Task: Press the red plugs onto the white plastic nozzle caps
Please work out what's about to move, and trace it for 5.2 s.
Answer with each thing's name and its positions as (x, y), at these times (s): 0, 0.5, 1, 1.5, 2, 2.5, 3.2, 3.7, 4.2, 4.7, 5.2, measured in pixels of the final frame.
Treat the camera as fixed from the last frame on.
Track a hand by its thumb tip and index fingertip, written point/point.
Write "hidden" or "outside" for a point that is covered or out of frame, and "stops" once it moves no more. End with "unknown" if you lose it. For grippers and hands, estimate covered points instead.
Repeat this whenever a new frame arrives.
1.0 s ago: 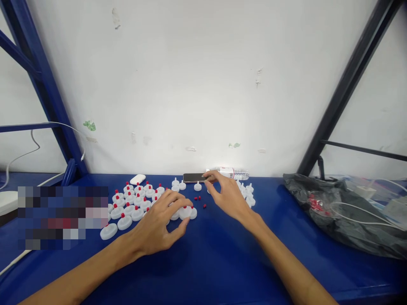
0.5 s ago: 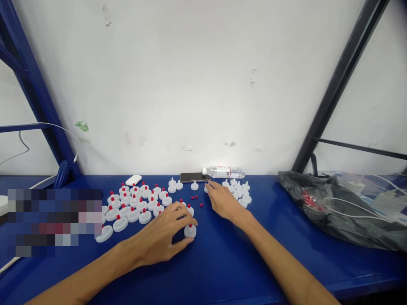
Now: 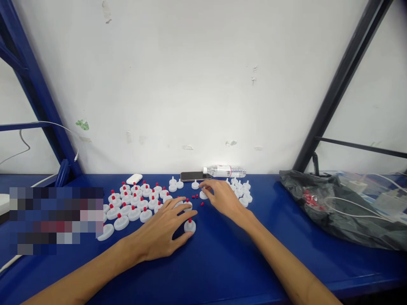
white nozzle cap with red plug: (190, 226) (182, 217) (183, 213) (175, 219) stops
white nozzle cap: (203, 194) (192, 209) (192, 209) (187, 212) (183, 210) (185, 206) (189, 207) (193, 200) (192, 207) (189, 209) (189, 209)
white nozzle cap: (195, 185) (195, 185) (195, 185) (195, 185) (195, 185) (195, 185) (195, 185) (195, 185) (195, 185) (193, 185) (173, 196)
small red plug: (202, 204) (202, 204) (198, 205) (194, 205) (188, 206) hidden hidden hidden hidden (190, 202) (190, 202)
left hand: (189, 231)/(198, 215) (182, 218)/(186, 214) (184, 218)/(190, 209) (186, 218)/(189, 210) (184, 213)/(186, 209) (185, 209)/(187, 205) (186, 211)/(190, 202) (185, 211)/(190, 198) (181, 210)/(188, 206) (178, 208)/(185, 210) (179, 201)/(179, 185)
right hand: (205, 189)/(198, 188) (200, 197)/(199, 201) (197, 201)/(195, 205) (191, 195)/(188, 196) (186, 212)/(186, 207) (186, 207)/(182, 192) (182, 212)/(177, 197) (189, 196)/(189, 195) (192, 197)/(192, 201) (193, 182)/(189, 184) (179, 191)/(177, 187)

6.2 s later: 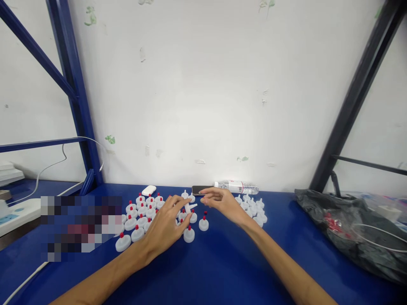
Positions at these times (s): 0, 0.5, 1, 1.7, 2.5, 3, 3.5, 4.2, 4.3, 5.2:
white nozzle cap: (188, 208) (190, 208) (192, 211) (210, 199) (198, 212) stops
white nozzle cap: (191, 198) (191, 198) (191, 198) (191, 198) (191, 198) (205, 206) (211, 204) (187, 204) stops
small red plug: (203, 197) (196, 206) hidden hidden (198, 206) stops
small red plug: (205, 213) (205, 213) (205, 213) (205, 213) (205, 213) (205, 213) (205, 213) (205, 213) (205, 212) (193, 203)
left hand: (190, 212)/(196, 201) (191, 213)/(196, 201) (193, 214)/(198, 205) (184, 209)/(193, 203) (183, 209)/(191, 206) (182, 205)/(188, 200) (185, 209)/(192, 201) (187, 209)/(190, 198) stops
right hand: (201, 200)/(199, 196) (197, 207)/(195, 204) (197, 215)/(186, 199) (207, 189)/(205, 195) (195, 193)/(191, 192) (202, 193)/(200, 194) (204, 198)/(208, 202) (205, 210)/(206, 209) (206, 213)/(206, 212) (194, 205)/(193, 201)

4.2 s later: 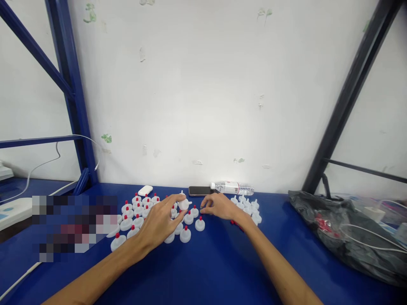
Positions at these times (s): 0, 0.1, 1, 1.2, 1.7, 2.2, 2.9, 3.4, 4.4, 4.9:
white nozzle cap: (184, 204) (184, 205) (184, 206) (183, 203) (187, 205) (202, 196) (200, 207) stops
small red plug: (202, 213) (202, 213) (190, 203) (189, 200) hidden hidden hidden hidden (200, 202) (200, 202)
left hand: (183, 209)/(187, 199) (183, 209)/(187, 199) (186, 210)/(186, 201) (185, 208)/(185, 198) (187, 210)/(189, 198) (180, 205)/(187, 197) (179, 207)/(187, 204) (176, 203)/(183, 199) (186, 212)/(192, 197) (186, 213)/(192, 199)
right hand: (202, 210)/(202, 210) (202, 214)/(203, 212) (191, 205)/(190, 201) (192, 201)/(188, 198) (188, 208)/(180, 193) (198, 192)/(196, 192) (198, 198)/(195, 196) (181, 194)/(180, 197) (223, 211)/(222, 212) (233, 220)/(231, 220)

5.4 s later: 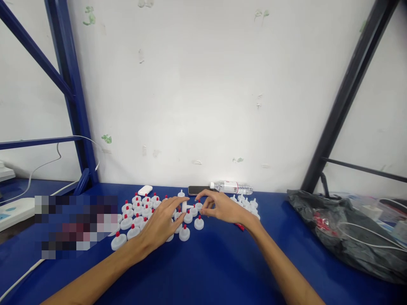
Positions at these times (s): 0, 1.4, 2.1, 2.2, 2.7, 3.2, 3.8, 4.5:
white nozzle cap: (184, 207) (194, 203) (203, 213) stops
white nozzle cap: (181, 194) (181, 194) (181, 194) (181, 194) (179, 196) (183, 206) stops
small red plug: (195, 206) hidden hidden (204, 208) stops
left hand: (185, 211)/(190, 200) (186, 211)/(190, 197) (182, 208)/(188, 205) (181, 208)/(188, 205) (175, 205)/(182, 202) (185, 208)/(189, 193) stops
right hand: (200, 213)/(196, 202) (189, 202)/(185, 196) (203, 204)/(204, 211) (203, 201)/(203, 207) (178, 188)/(180, 186) (198, 196)/(196, 194) (239, 221)/(234, 220) (244, 224)/(239, 223)

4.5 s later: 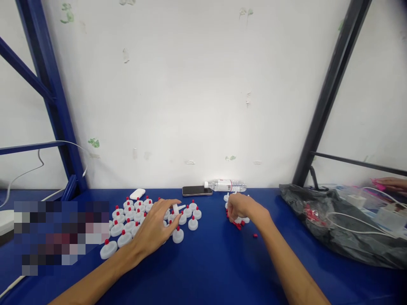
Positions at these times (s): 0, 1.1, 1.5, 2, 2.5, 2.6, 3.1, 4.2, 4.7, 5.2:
white nozzle cap: (176, 209) (180, 212) (178, 212) (191, 206) (206, 205) (207, 208) (201, 208) stops
white nozzle cap: hidden hidden hidden hidden hidden hidden (230, 206) (192, 222) (188, 219) (186, 217)
small red plug: hidden (188, 208) (185, 209) hidden hidden hidden (201, 202) stops
small red plug: (255, 236) (255, 236) (255, 236) (255, 236) (255, 236) (255, 236) (255, 236) (255, 236) (244, 230) (233, 224)
left hand: (178, 213)/(181, 204) (182, 216)/(185, 203) (180, 215)/(182, 203) (181, 217)/(185, 206) (177, 215)/(184, 210) (178, 216)/(185, 210) (177, 216)/(185, 211) (187, 226)/(193, 213) (184, 225)/(192, 212) (183, 223)/(191, 211)
right hand: (238, 221)/(232, 221) (187, 212)/(187, 209) (188, 212)/(183, 206) (185, 212)/(179, 197) (202, 196)/(205, 203) (203, 199)/(204, 206) (230, 204)/(234, 204) (196, 218)/(194, 212) (253, 248)/(255, 244) (234, 235)/(233, 238)

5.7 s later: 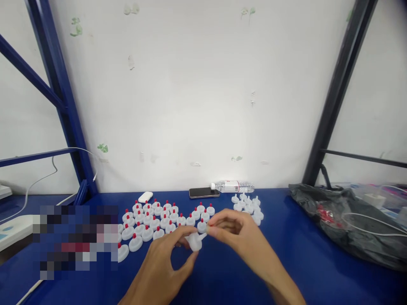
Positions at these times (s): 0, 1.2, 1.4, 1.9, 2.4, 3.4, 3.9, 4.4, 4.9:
white nozzle cap: (195, 241) (202, 251) (200, 249) (203, 263) (198, 256) hidden hidden hidden hidden
white nozzle cap: (255, 219) (255, 219) (255, 219) (255, 219) (262, 222) (204, 254) (205, 254) (199, 252) (199, 253)
small red plug: (207, 229) hidden hidden (204, 254) hidden hidden hidden hidden hidden
small red plug: hidden hidden hidden (253, 230) (253, 230) (253, 230) (252, 235) (220, 235) (216, 241)
left hand: (191, 247)/(198, 232) (198, 253)/(201, 241) (201, 254)/(203, 241) (196, 267)/(212, 245) (198, 254)/(206, 240) (209, 261)/(210, 245) (206, 260)/(210, 244) (201, 255)/(209, 236) (202, 256)/(209, 236)
right hand: (206, 230)/(208, 228) (198, 265)/(194, 228) (195, 256)/(198, 236) (263, 215)/(255, 212) (264, 218)/(262, 220) (255, 229)/(251, 230) (256, 235)/(254, 239) (219, 239)/(219, 238) (214, 244)/(215, 240)

